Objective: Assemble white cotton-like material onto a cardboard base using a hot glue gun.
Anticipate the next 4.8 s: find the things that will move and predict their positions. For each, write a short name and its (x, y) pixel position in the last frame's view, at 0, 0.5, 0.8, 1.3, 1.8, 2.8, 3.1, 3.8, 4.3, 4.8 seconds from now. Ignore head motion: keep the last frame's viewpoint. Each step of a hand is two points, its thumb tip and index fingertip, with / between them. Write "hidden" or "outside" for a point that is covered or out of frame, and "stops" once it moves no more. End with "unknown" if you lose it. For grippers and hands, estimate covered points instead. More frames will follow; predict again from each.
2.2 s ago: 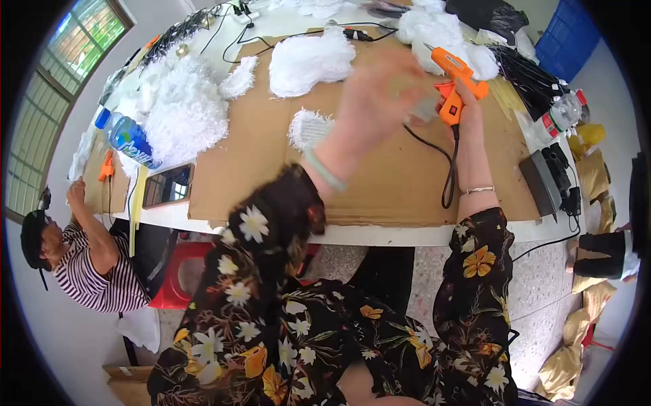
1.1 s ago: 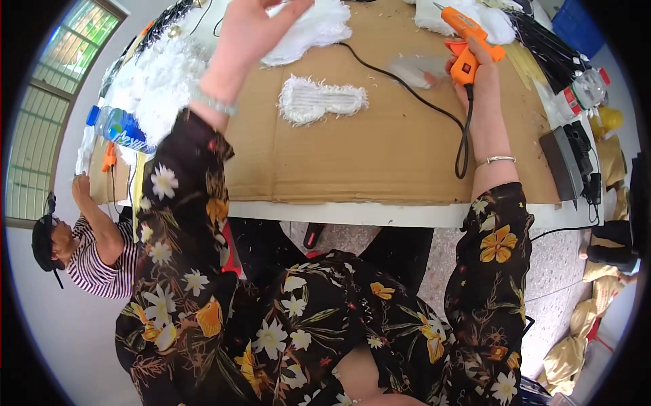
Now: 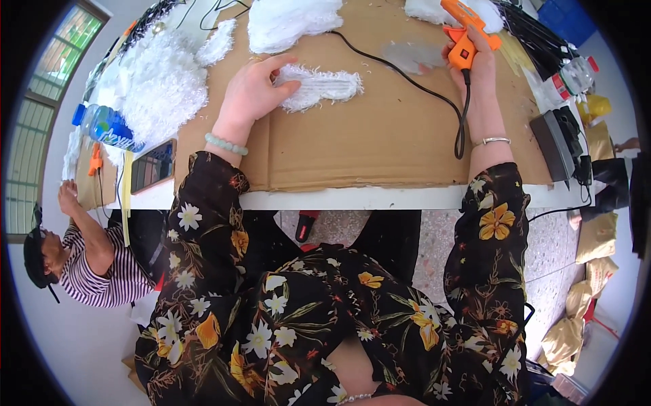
shaggy white fabric piece: (317, 86) (321, 84) (321, 86) (322, 86) (322, 86) (328, 84) (335, 87) (257, 22) (249, 37) (224, 41)
left hand: (295, 84)/(293, 62) (300, 83)/(289, 62) (301, 81)/(293, 63) (309, 113)/(304, 96) (300, 77)/(290, 59) (315, 97)/(321, 69) (317, 106)/(324, 79) (254, 28)/(261, 17) (238, 40)/(245, 24) (207, 24)/(211, 23)
right hand: (471, 28)/(460, 26) (469, 26)/(459, 25) (468, 25)/(457, 26) (462, 24)/(453, 28) (464, 25)/(455, 30) (457, 28)/(448, 31) (462, 25)/(454, 34) (461, 28)/(453, 32) stops

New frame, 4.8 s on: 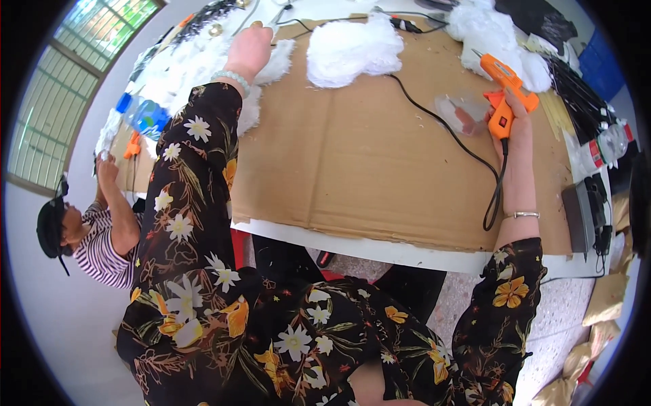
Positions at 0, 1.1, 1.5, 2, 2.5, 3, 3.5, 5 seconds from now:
left hand: (259, 39)/(263, 38) (264, 53)/(272, 47) (280, 58)/(290, 49) (347, 65)/(359, 54) (391, 120)/(410, 120) (395, 128)/(395, 132) (395, 128)/(402, 129) (264, 56)/(239, 65)

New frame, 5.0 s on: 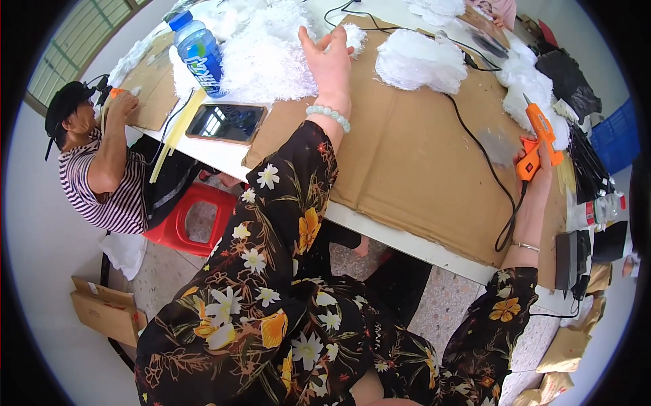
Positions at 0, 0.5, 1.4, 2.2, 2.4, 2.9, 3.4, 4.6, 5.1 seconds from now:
orange hot glue gun: (537, 138) (539, 138) (543, 136) (547, 137) (554, 146) (553, 157) stops
clear plastic cutout: hidden hidden hidden hidden hidden (493, 144) (496, 146) (481, 165) (481, 165)
left hand: (342, 31)/(306, 30) (317, 28)/(283, 35) (402, 81)/(404, 60) (357, 29)/(354, 27) (411, 64)/(413, 69) (486, 124)/(472, 110) (499, 132)/(486, 117) (425, 41)/(418, 34) (435, 38)/(432, 36)
right hand: (543, 142)/(531, 133) (544, 142)/(533, 132) (550, 140)/(535, 129) (554, 142)/(538, 130) (563, 150)/(548, 134) (559, 157)/(549, 145) (555, 154)/(546, 144) (551, 151)/(547, 145) (550, 149)/(545, 144)

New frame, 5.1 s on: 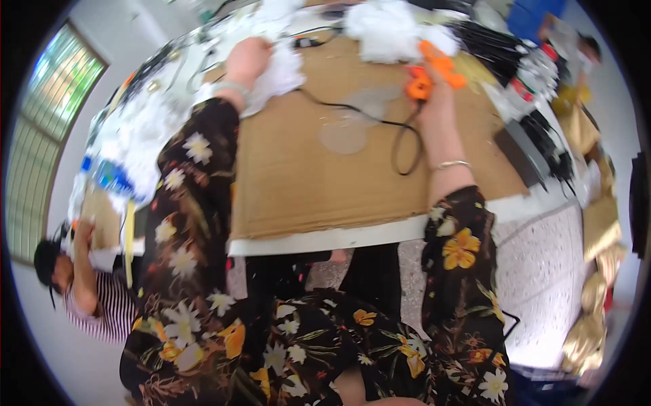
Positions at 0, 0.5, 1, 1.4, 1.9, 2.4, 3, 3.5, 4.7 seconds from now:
orange hot glue gun: (432, 69) (415, 64) (429, 68) (435, 70) (432, 66) (432, 70) (430, 67) (428, 67) (442, 66)
ribbed white fabric piece: hidden (251, 64) (226, 53) (233, 92) (269, 167) stops
clear plastic cutout: (347, 131) (347, 131) (347, 131) (347, 131) (347, 131) (347, 131) (347, 131) (347, 131) (364, 112)
left hand: (268, 50)/(267, 49) (242, 53)/(241, 54) (219, 42)/(224, 38) (255, 96)/(255, 91) (243, 179)/(241, 168) (261, 187)/(260, 180) (268, 166)/(278, 158) (268, 162)/(280, 134) (368, 136)/(338, 131)
right hand: (427, 63)/(421, 62) (410, 58)/(405, 58) (425, 64)/(419, 62) (429, 61)/(423, 62) (426, 60)/(420, 61) (427, 63)/(421, 62) (425, 62)/(419, 62) (422, 62)/(415, 60) (432, 59)/(425, 50)

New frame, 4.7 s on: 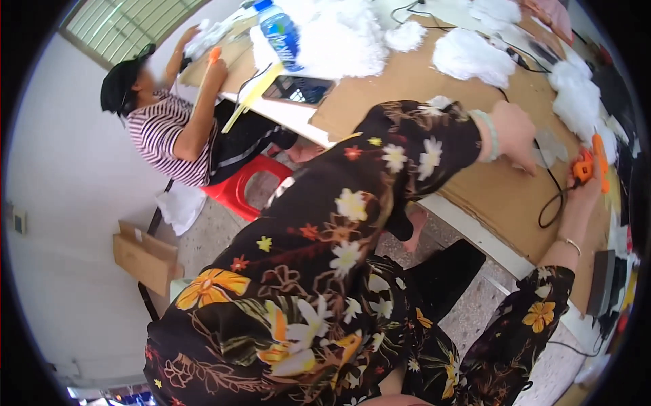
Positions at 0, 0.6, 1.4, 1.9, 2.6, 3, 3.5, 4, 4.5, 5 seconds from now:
orange hot glue gun: (594, 162) (591, 160) (580, 168) (580, 160) (583, 165) stops
clear plastic cutout: (543, 152) (524, 117) (491, 72) (488, 86) (546, 128) (552, 137) (534, 137) (511, 137) (482, 139) (476, 135)
left hand: (528, 171)/(508, 148) (543, 151)/(544, 150) (474, 74)/(475, 65) (471, 72)/(472, 63) (528, 105)/(527, 96) (545, 125)/(539, 116) (549, 119)/(546, 111) (487, 90)/(484, 87) (463, 105)/(463, 105) (459, 99)/(459, 98)
right hand: (592, 152)/(590, 140) (592, 151)/(587, 142) (581, 161)/(576, 154) (581, 156)/(576, 151) (584, 158)/(579, 152) (583, 159)/(578, 155) (581, 157)/(576, 153) (584, 161)/(580, 158) unknown

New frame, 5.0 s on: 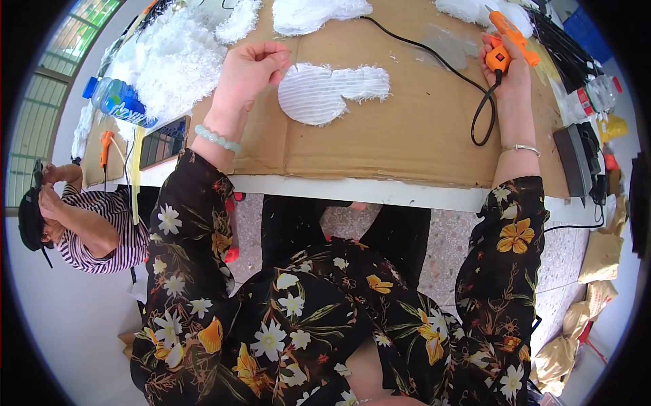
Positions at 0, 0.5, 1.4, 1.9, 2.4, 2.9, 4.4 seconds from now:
orange hot glue gun: (508, 44) (509, 44) (509, 43) (471, 31) (381, 22) (379, 14) (406, 33)
clear plastic cutout: (325, 81) (331, 87) (336, 88) hidden hidden hidden (344, 78)
left hand: (285, 54)/(287, 53) (297, 60)/(301, 58) (308, 63)/(309, 63) (309, 61)/(310, 56) (293, 64)/(294, 63) (289, 69)/(291, 67) (309, 61)/(310, 57)
right hand: (503, 35)/(494, 32) (504, 35)/(494, 33) (504, 35)/(495, 32) (462, 17)/(442, 13) (368, 62)/(369, 55) (365, 62)/(365, 53) (390, 52)/(380, 32)

